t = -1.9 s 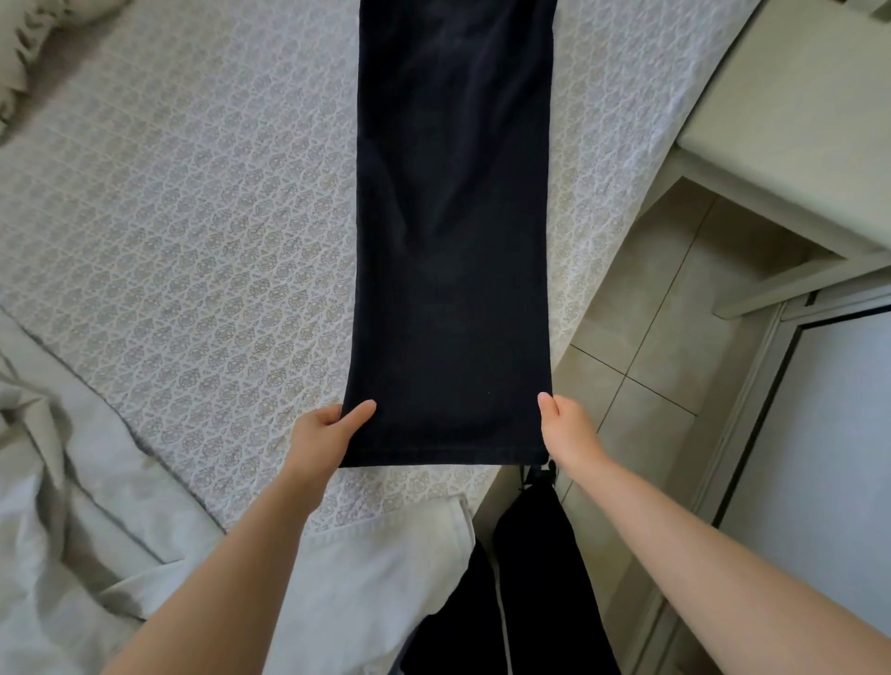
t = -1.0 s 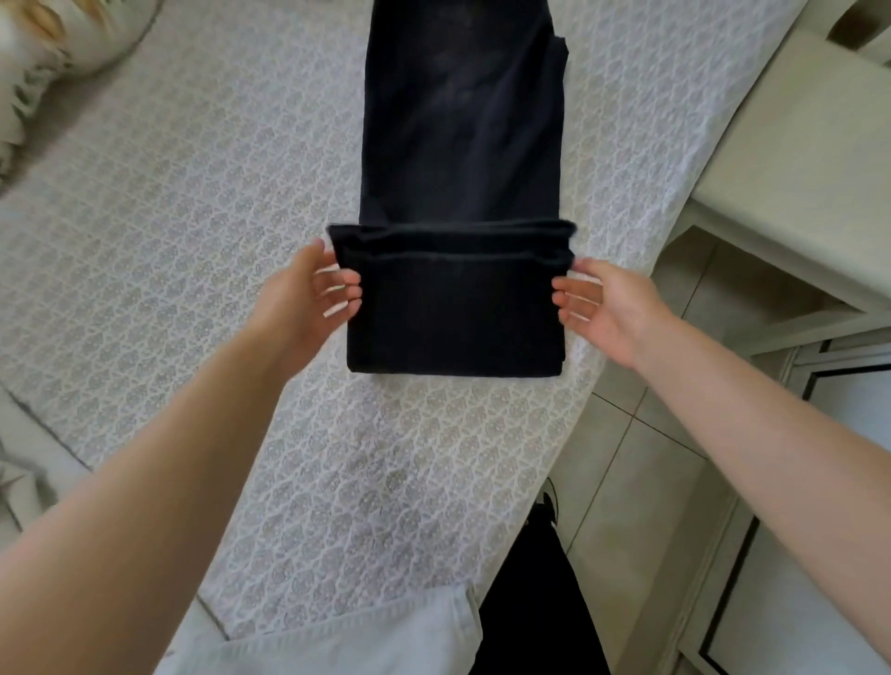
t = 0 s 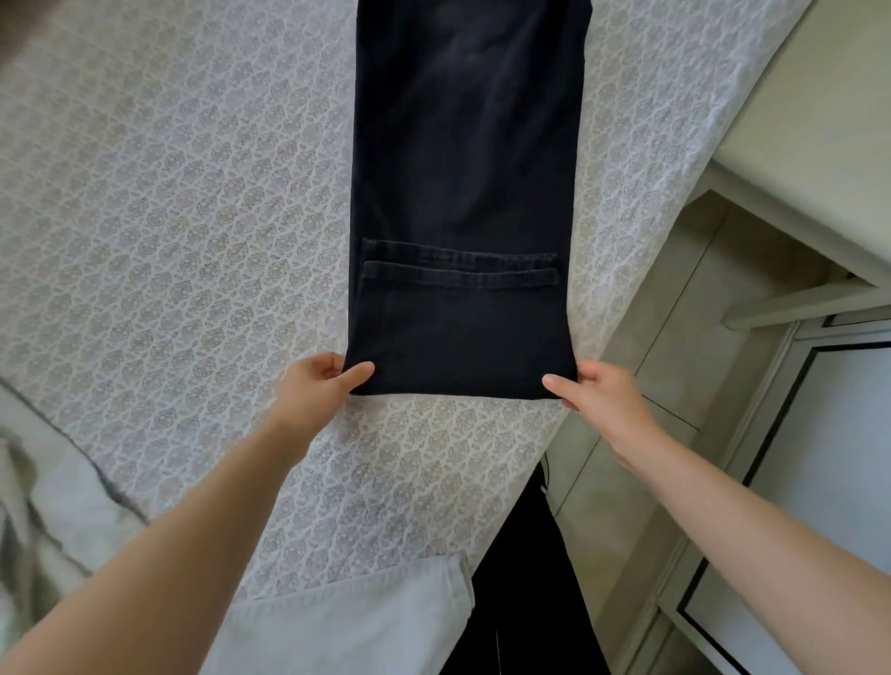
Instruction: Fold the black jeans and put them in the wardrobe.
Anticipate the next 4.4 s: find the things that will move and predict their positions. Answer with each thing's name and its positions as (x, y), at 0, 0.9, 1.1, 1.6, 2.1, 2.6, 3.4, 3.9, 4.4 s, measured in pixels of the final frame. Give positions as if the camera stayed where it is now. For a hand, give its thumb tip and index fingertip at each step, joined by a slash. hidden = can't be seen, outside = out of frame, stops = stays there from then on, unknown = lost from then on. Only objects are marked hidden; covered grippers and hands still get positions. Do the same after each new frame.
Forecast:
black jeans: (465, 188) (465, 238) (465, 236) (468, 135) (477, 102) (474, 91) (473, 75) (466, 98) (473, 97)
left hand: (373, 365)/(356, 387) (359, 391)/(429, 379) (359, 386)/(408, 351) (372, 313)/(393, 303) (368, 257)/(361, 288) (329, 253)/(327, 216) (377, 205)/(404, 202) (371, 68)/(366, 93) (378, 57)/(364, 60)
right hand: (545, 379)/(545, 370) (568, 381)/(503, 373) (564, 381)/(505, 360) (529, 298)/(523, 306) (548, 259)/(536, 246) (603, 226)/(582, 215) (579, 192)/(555, 202) (563, 47)/(559, 68) (589, 23)/(592, 63)

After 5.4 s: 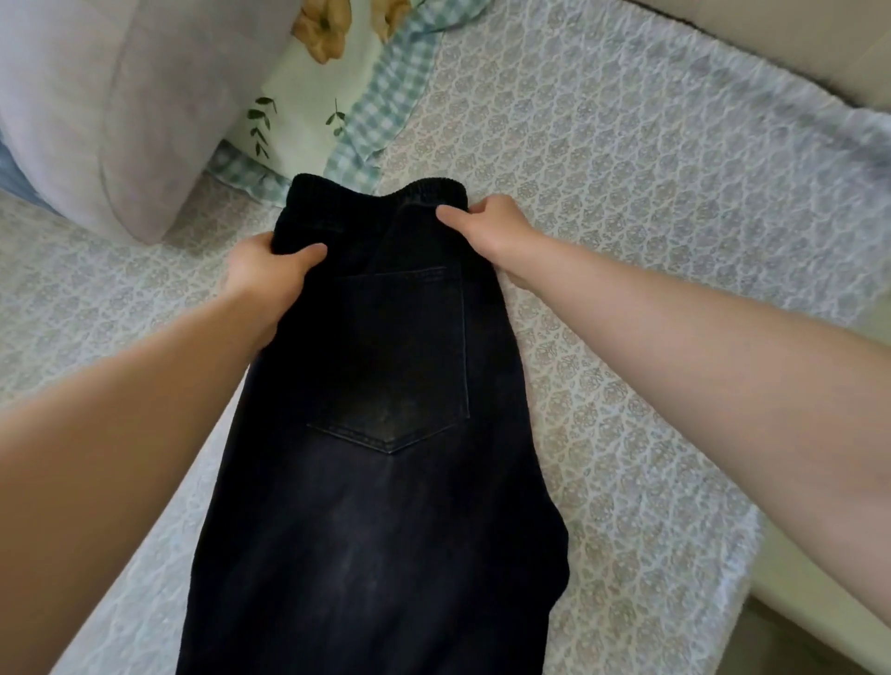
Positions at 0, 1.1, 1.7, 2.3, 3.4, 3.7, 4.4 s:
black jeans: (383, 487) (392, 477) (367, 497) (366, 511) (360, 530) (349, 562) (344, 561)
left hand: (322, 236)/(313, 237) (295, 368)/(264, 322) (476, 568)/(460, 489) (528, 615)/(498, 534) outside/(382, 672) outside outside
right hand: (436, 202)/(463, 213) (502, 407)/(477, 356) (534, 515)/(541, 495) (527, 513)/(540, 499) (508, 604)/(455, 567) (535, 633)/(441, 617) outside

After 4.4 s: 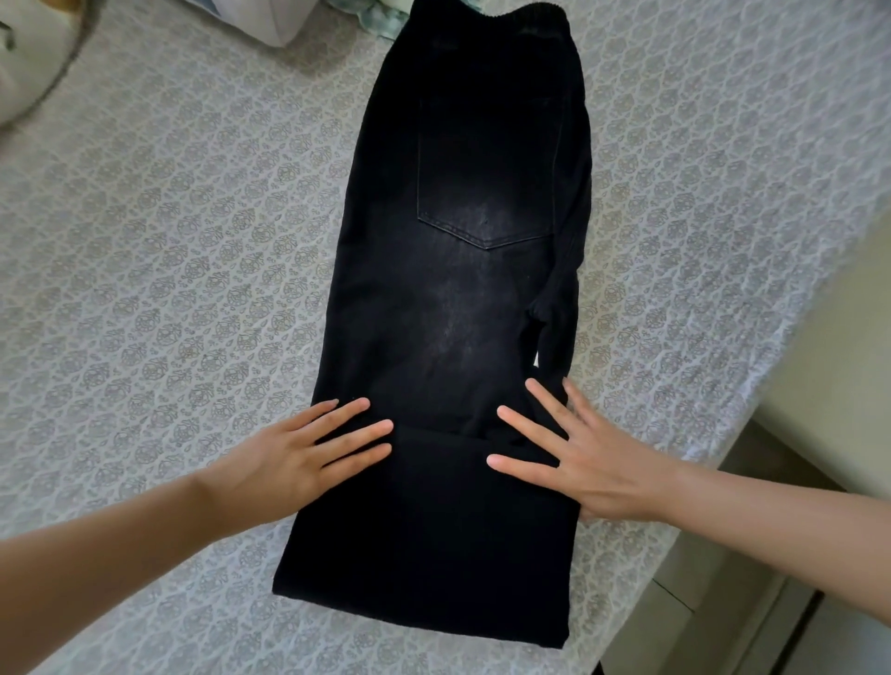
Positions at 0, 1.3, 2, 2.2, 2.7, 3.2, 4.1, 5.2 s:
black jeans: (448, 327) (468, 241) (464, 237) (465, 234) (467, 237) (479, 292) (493, 373) (499, 347)
left hand: (320, 467)/(386, 436) (319, 350)/(320, 340) (308, 322)/(371, 284) (304, 298)/(387, 271) (333, 298)/(391, 249) (348, 370)/(408, 320) (401, 390)/(386, 386) (417, 326)/(393, 271)
right hand: (569, 489)/(491, 440) (600, 389)/(596, 370) (633, 338)/(556, 298) (614, 320)/(536, 287) (573, 332)/(520, 267) (583, 377)/(542, 317) (602, 348)/(609, 360) (565, 333)/(587, 269)

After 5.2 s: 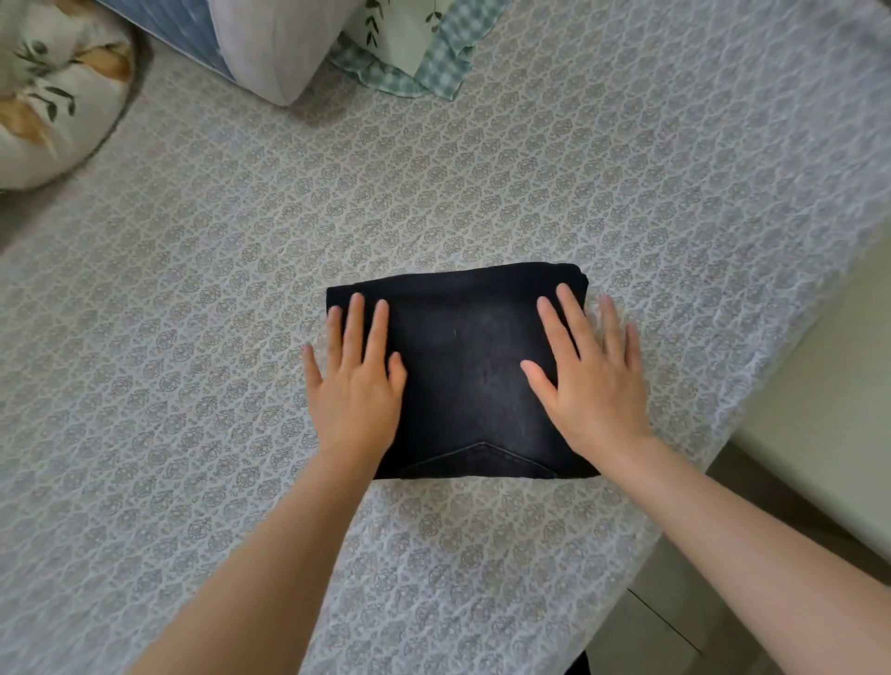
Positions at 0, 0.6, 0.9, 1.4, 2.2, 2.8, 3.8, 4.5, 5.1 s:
black jeans: (466, 373) (462, 371) (473, 404) outside hidden hidden hidden hidden hidden
left hand: (393, 352)/(373, 302) (366, 354)/(334, 357) (370, 387)/(356, 391) outside/(163, 618) unknown
right hand: (528, 362)/(550, 303) (539, 354)/(568, 301) (576, 359)/(583, 313) outside/(763, 580) unknown

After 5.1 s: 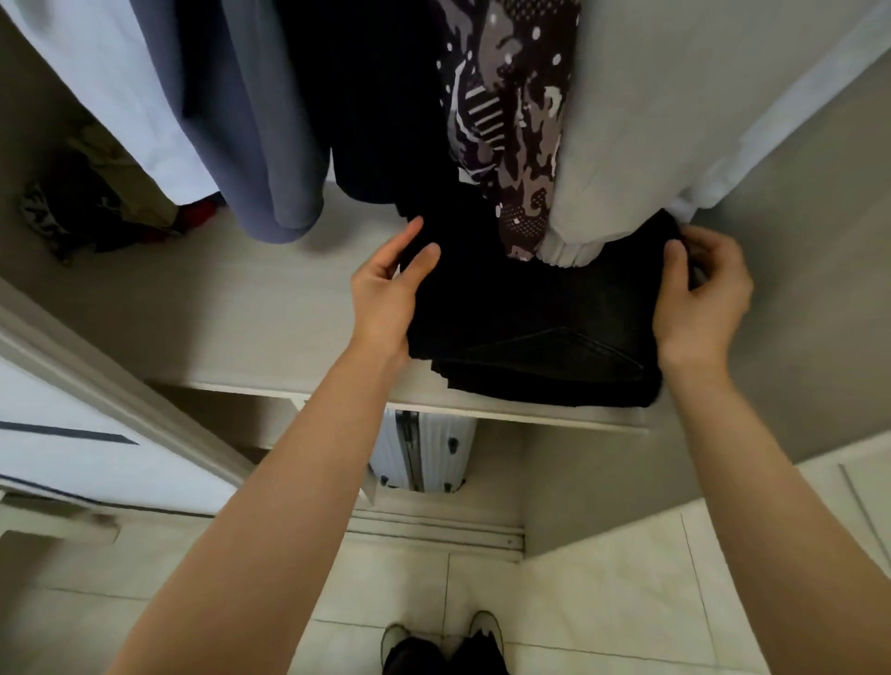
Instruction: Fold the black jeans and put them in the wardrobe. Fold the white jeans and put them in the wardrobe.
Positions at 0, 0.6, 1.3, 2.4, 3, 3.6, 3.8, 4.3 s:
black jeans: (536, 303) (553, 360) (533, 358) (541, 351) (541, 351) hidden hidden hidden
left hand: (437, 254)/(425, 226) (450, 333)/(432, 330) (428, 337)/(428, 336) (347, 514)/(353, 493) outside outside outside outside
right hand: (675, 245)/(678, 232) (623, 333)/(645, 303) (608, 332)/(620, 311) (483, 448)/(471, 402) (392, 634)/(364, 619) outside outside outside

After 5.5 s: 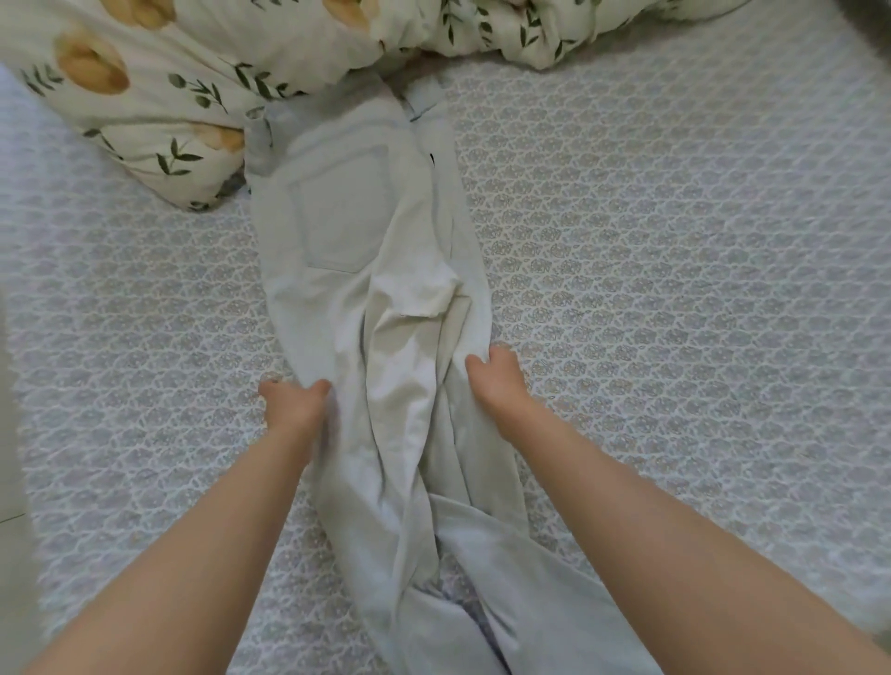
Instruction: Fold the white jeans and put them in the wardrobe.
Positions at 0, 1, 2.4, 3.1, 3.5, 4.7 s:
white jeans: (401, 390) outside hidden hidden hidden hidden
left hand: (326, 382)/(282, 384) outside unknown
right hand: (474, 357)/(470, 358) outside unknown

